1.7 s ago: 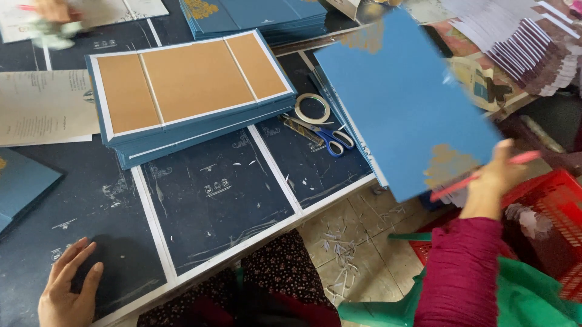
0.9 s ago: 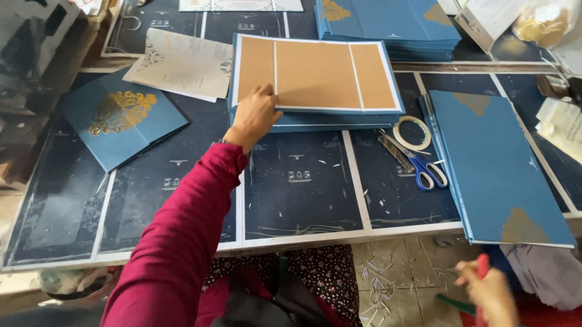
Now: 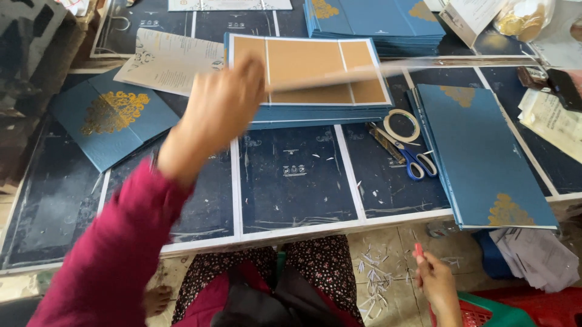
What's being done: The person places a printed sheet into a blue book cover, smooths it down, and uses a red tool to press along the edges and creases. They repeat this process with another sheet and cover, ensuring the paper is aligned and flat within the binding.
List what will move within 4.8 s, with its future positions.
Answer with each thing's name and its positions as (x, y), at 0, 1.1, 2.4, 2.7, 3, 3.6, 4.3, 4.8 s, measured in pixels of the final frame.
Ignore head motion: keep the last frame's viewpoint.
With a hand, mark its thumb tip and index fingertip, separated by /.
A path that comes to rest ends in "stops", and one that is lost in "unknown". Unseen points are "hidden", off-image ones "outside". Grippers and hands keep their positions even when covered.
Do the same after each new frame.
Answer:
blue cover with brown board lining: (332, 77) (284, 186) stops
red creasing tool: (421, 263) (363, 158) (333, 250) (299, 246) (294, 227) (280, 159) (350, 217) (350, 219)
left hand: (266, 89)/(252, 81) (325, 240)/(321, 191) (240, 254)/(240, 193) (235, 250)/(240, 209) (235, 249)/(239, 210) (234, 253)/(237, 200) (204, 96)/(212, 97) (216, 93)/(221, 90)
right hand: (422, 258)/(412, 254) (324, 143)/(328, 144) (284, 235)/(295, 237) (246, 242)/(254, 244) (245, 221)/(252, 218) (241, 144)/(246, 139) (310, 197)/(325, 195) (317, 197)/(329, 202)

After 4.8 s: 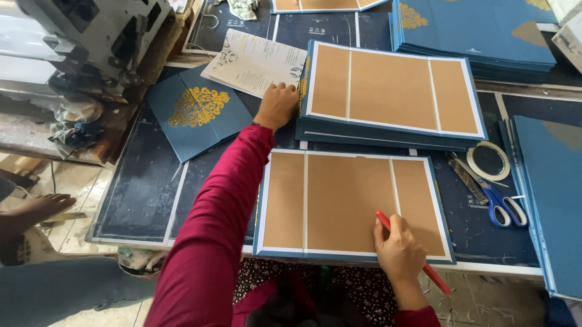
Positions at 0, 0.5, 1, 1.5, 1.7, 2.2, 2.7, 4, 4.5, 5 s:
red creasing tool: (414, 253) (414, 255) (413, 251) (413, 250) (413, 250) (412, 255) (411, 255) hidden hidden (489, 260)
white printed invitation sheet: (257, 64) (239, 58) (228, 147) (237, 138) (235, 149) (191, 211) (183, 207) (429, 226) (420, 271) (358, 189)
folded blue cover with gold ornament: (198, 109) (198, 109) (193, 105) (203, 98) (200, 109) (149, 181) stops
left hand: (290, 100)/(294, 97) (255, 80)/(255, 80) (177, 125)/(163, 142) (177, 115)/(178, 114) (169, 132)/(170, 124) (103, 197)/(98, 179) (228, 177)/(217, 188) outside (341, 234)/(337, 224) (250, 221)/(245, 223)
right hand: (379, 222)/(391, 230) (381, 224)/(392, 230) (380, 221)/(391, 228) (381, 220)/(391, 229) (381, 221)/(391, 228) (380, 224)/(389, 229) (379, 229)/(387, 231) (331, 254)/(328, 236) (406, 251)/(408, 244) (458, 239)/(466, 237)

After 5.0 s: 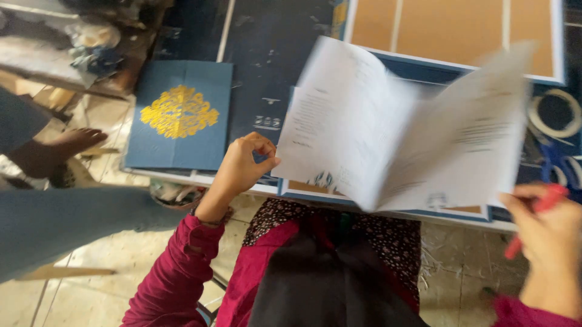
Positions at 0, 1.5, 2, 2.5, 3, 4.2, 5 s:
red creasing tool: (534, 221) (516, 227) (515, 226) (513, 222) (506, 221) (503, 240) (507, 232)
white printed invitation sheet: (396, 136) (365, 149) (364, 148) (371, 150) (368, 153) (384, 154) (378, 153)
left hand: (279, 161)/(274, 163) (274, 182)/(270, 180) (272, 184)/(265, 179) (363, 202)/(374, 158) (484, 161)/(491, 122) (334, 88)/(327, 82) (319, 145)/(306, 106)
right hand: (502, 196)/(511, 195) (484, 211)/(494, 213) (485, 211)/(492, 215) (480, 213)/(487, 204) (474, 213)/(483, 200) (487, 212)/(494, 208) (486, 210)/(488, 210)

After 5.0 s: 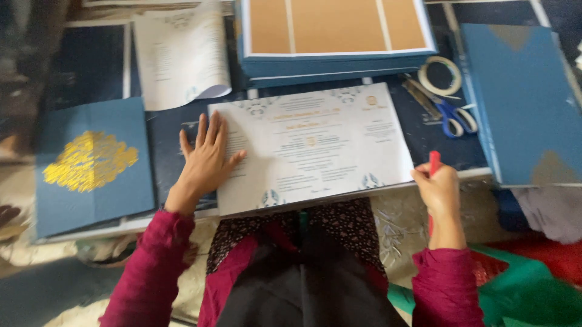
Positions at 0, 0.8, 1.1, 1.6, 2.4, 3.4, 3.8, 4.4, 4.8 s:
red creasing tool: (434, 186) (469, 232) (397, 235) (372, 184) (381, 224) (387, 229) (361, 141) (333, 214) (299, 245)
left hand: (250, 156)/(228, 123) (335, 190)/(326, 145) (361, 187)/(352, 142) (362, 190)/(353, 143) (358, 189)/(347, 143) (222, 180)/(217, 172) (219, 173)/(209, 177) (231, 162)/(223, 165) (216, 173)/(210, 176)
right hand: (413, 173)/(415, 172) (468, 194)/(477, 198) (389, 201)/(395, 183) (357, 153)/(356, 139) (370, 194)/(370, 176) (373, 199)/(372, 180) (364, 107)/(357, 90) (321, 181)/(317, 166) (287, 211)/(287, 196)

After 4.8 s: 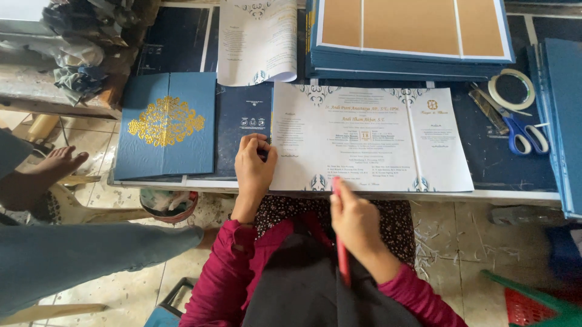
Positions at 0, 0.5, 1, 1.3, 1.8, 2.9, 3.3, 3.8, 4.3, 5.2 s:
red creasing tool: (341, 233) (323, 148) (334, 223) (331, 134) (329, 230) (473, 239) (507, 190) (501, 194) (474, 122) (435, 175)
white printed invitation sheet: (368, 137) (367, 138) (374, 141) (375, 144) stops
left hand: (273, 149)/(267, 151) (274, 152)/(269, 155) (281, 153)/(278, 154) (282, 155)/(278, 157) (282, 154)/(278, 154) (281, 157)/(278, 157) (274, 148)/(277, 149) (271, 149)/(274, 146) stops
right hand: (334, 198)/(336, 183) (315, 116)/(316, 107) (325, 184)/(327, 169) (328, 104)/(329, 98) (324, 197)/(329, 176) (472, 207)/(477, 190) (475, 165)/(468, 155) (465, 171)/(454, 159) (445, 107)/(437, 98) (399, 164)/(387, 157)

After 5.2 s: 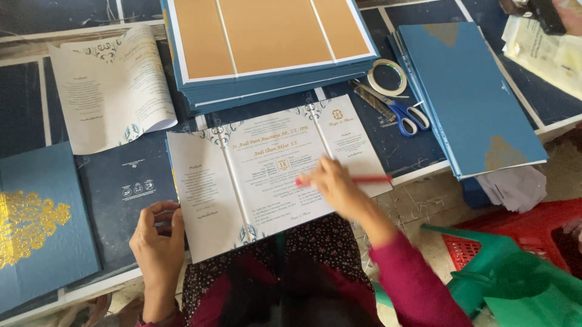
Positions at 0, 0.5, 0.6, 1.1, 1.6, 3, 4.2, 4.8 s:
red creasing tool: (346, 181) (317, 122) (318, 146) (296, 127) (294, 192) (243, 190) (307, 126) (315, 127)
left hand: (175, 213)/(171, 208) (187, 214)/(167, 206) (190, 215)/(169, 208) (192, 214)/(171, 208) (192, 215)/(170, 209) (178, 217)/(171, 213) stops
right hand: (311, 180)/(298, 177) (286, 123)/(278, 121) (289, 146)/(282, 147) (266, 130)/(258, 128) (264, 199)/(253, 207) (213, 201)/(210, 208) (298, 116)/(287, 106) (307, 120)/(296, 109)

